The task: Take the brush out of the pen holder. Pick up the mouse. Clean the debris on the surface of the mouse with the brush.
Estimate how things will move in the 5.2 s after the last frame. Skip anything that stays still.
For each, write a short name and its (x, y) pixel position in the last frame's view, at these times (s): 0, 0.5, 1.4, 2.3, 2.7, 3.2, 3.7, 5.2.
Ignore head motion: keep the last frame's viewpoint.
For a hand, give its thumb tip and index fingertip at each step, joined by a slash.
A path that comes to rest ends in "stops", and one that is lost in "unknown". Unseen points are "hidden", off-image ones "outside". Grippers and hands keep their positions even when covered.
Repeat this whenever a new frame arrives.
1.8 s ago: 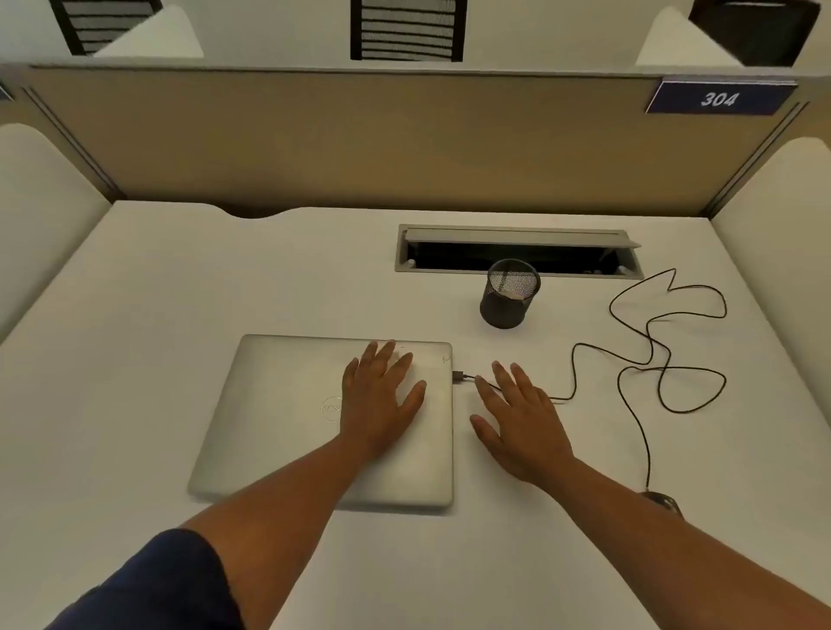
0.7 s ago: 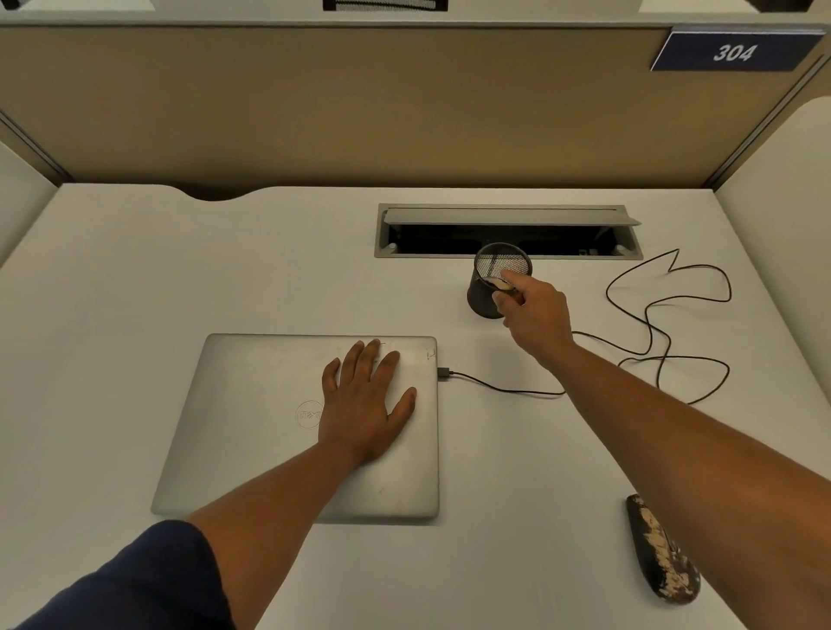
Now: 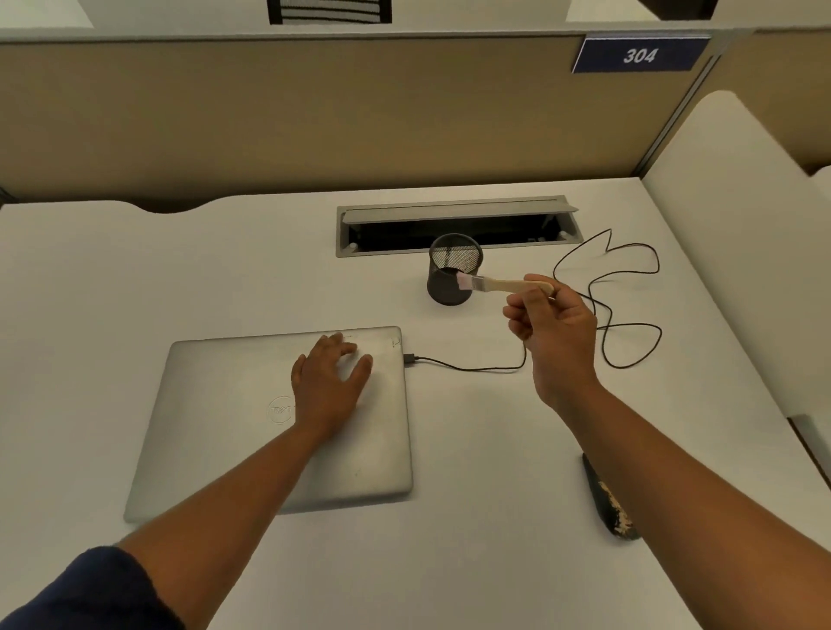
small wooden-handled brush: (504, 284) (629, 375) (718, 468) outside outside outside outside outside
black wired mouse: (609, 500) (609, 500) (658, 500) outside outside outside outside outside
left hand: (365, 357)/(354, 348) (542, 445)/(525, 400) (652, 554)/(603, 421) outside/(707, 624) outside outside outside outside
right hand: (529, 288)/(524, 279) (682, 391)/(676, 390) (769, 487)/(753, 486) outside outside outside outside outside

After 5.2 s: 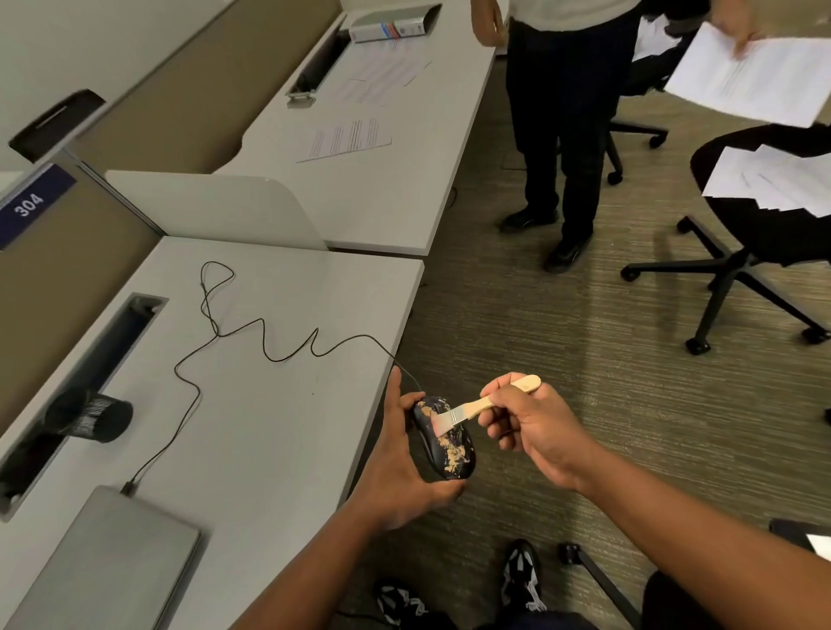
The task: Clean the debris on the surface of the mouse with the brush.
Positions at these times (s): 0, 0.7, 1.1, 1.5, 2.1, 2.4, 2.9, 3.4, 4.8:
small wooden-handled brush: (483, 404) (510, 404) (520, 401) (515, 386) (497, 391) (476, 398) (483, 409) (504, 405) (479, 389)
left hand: (464, 487)/(397, 372) (473, 482)/(396, 371) (472, 487)/(399, 375) (474, 488)/(399, 376) (475, 498)/(399, 378) (475, 503)/(404, 380) (470, 498)/(399, 376) (473, 484)/(397, 370) (468, 500)/(396, 379)
right hand: (489, 398)/(479, 398) (519, 398)/(509, 399) (525, 396)/(517, 395) (519, 385)/(512, 378) (500, 382)/(496, 386) (466, 393)/(473, 396) (473, 399)/(481, 410) (504, 394)/(506, 401) (482, 395)/(476, 392)

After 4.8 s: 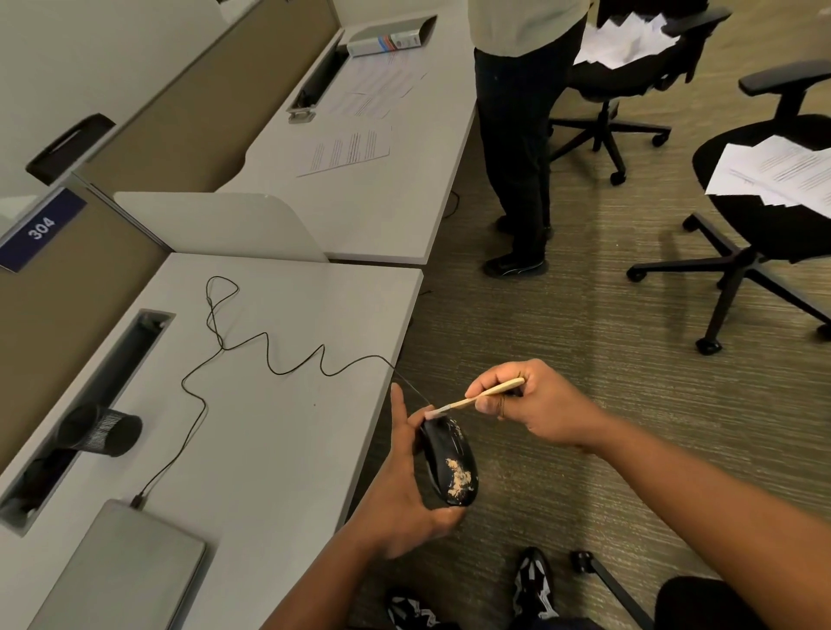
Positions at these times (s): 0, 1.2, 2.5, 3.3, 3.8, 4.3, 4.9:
small wooden-handled brush: (473, 399) (471, 407) (478, 391) (492, 386) (495, 401) (490, 390) (486, 377)
left hand: (465, 510)/(391, 390) (475, 505)/(389, 391) (462, 504)/(389, 390) (469, 508)/(389, 390) (457, 506)/(392, 388) (452, 515)/(403, 390) (458, 514)/(408, 387)
right hand: (475, 405)/(469, 401) (475, 411)/(459, 394) (478, 401)/(469, 395) (495, 374)/(490, 377) (497, 370)/(495, 390) (490, 365)/(490, 379) (487, 362)/(482, 367)

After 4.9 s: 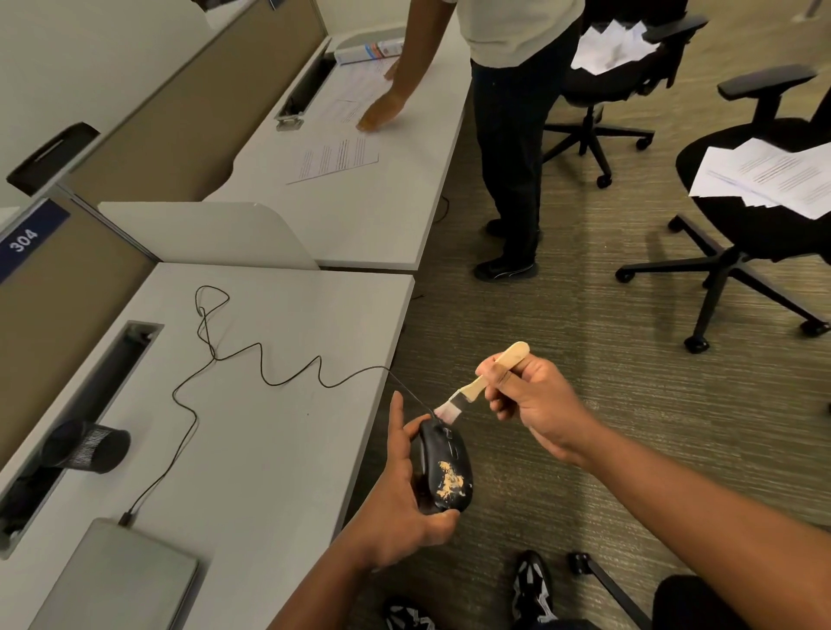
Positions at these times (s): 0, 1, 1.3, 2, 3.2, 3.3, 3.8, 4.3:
small wooden-handled brush: (479, 383) (470, 411) (477, 421) (497, 437) (489, 427) (493, 426) (502, 412) (472, 431)
black wired mouse: (443, 465) (432, 454) (428, 455) (425, 455) (416, 445) stops
left hand: (455, 522)/(401, 395) (456, 504)/(403, 393) (455, 503)/(409, 406) (465, 507)/(403, 405) (458, 499)/(402, 401) (458, 499)/(401, 401) (462, 499)/(410, 402) (406, 430)/(401, 403)
right hand: (480, 367)/(475, 373) (475, 406)/(465, 408) (491, 417)/(474, 418) (507, 429)/(490, 432) (503, 415)/(490, 418) (505, 415)/(491, 418) (510, 407)/(499, 407) (483, 426)/(469, 424)

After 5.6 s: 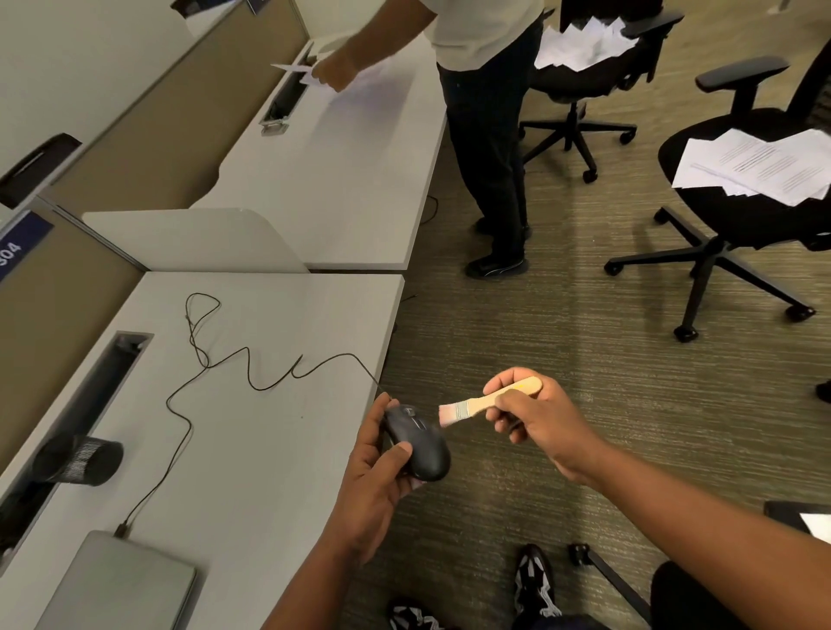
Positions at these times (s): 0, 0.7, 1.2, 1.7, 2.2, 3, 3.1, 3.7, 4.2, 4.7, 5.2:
small wooden-handled brush: (488, 400) (468, 403) (469, 417) (469, 394) (468, 414) (457, 404) (463, 395) (473, 391) (469, 385) (473, 400) (476, 385)
black wired mouse: (417, 442) (422, 447) (423, 455) (435, 465) (428, 461) (438, 475) (437, 475) (435, 476) (437, 475) stops
left hand: (417, 448)/(399, 400) (450, 495)/(404, 404) (446, 505)/(405, 410) (456, 521)/(420, 417) (445, 519)/(418, 415) (454, 530)/(425, 425) (454, 529)/(423, 424) (446, 535)/(420, 426) (446, 533)/(413, 419) stops
right hand: (494, 402)/(484, 395) (474, 388)/(462, 393) (473, 411)/(460, 413) (468, 396)/(459, 390) (460, 393)/(460, 407) (446, 409)/(442, 401) (454, 399)/(450, 393) (473, 392)/(469, 392) (475, 387)/(469, 389) (476, 392)/(470, 395) (476, 370)/(471, 377)

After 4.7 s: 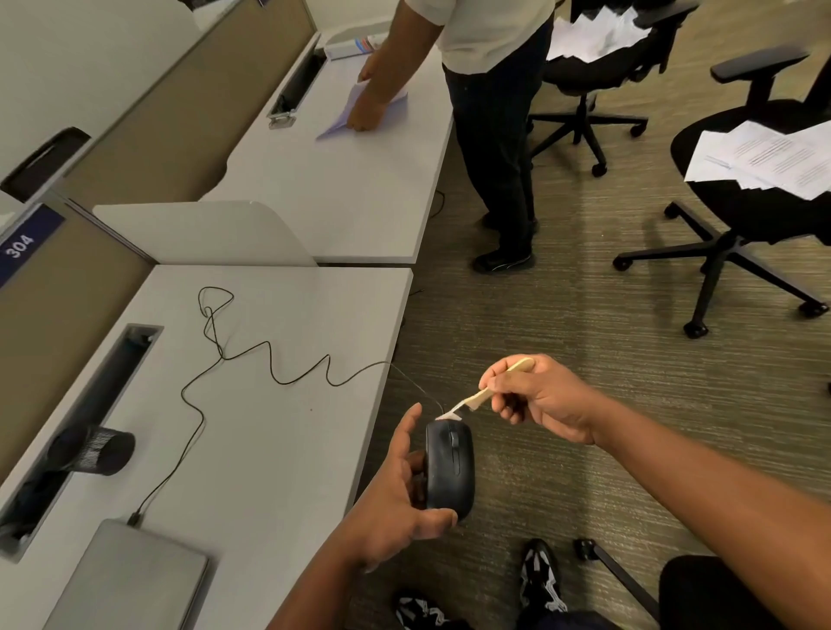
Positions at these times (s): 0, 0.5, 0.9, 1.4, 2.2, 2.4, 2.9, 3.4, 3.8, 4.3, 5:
small wooden-handled brush: (484, 394) (488, 378) (480, 390) (488, 372) (494, 367) (476, 391) (476, 387) (478, 407) (471, 405) (473, 395) (464, 410)
left hand: (458, 526)/(423, 410) (457, 529)/(422, 410) (459, 536)/(428, 413) (455, 538)/(418, 414) (459, 525)/(433, 414) (462, 521)/(438, 416) (462, 516)/(430, 415) (459, 512)/(429, 415) (463, 517)/(435, 418) (466, 516)/(439, 417) (463, 524)/(442, 419)
right hand: (488, 385)/(482, 388) (488, 363)/(482, 370) (472, 377)/(470, 388) (489, 354)/(483, 363) (495, 346)/(488, 355) (474, 373)/(472, 383) (472, 376)/(466, 383) (469, 394)/(474, 397) (464, 403)/(465, 405) (471, 398)/(468, 395) (452, 408)/(459, 417)

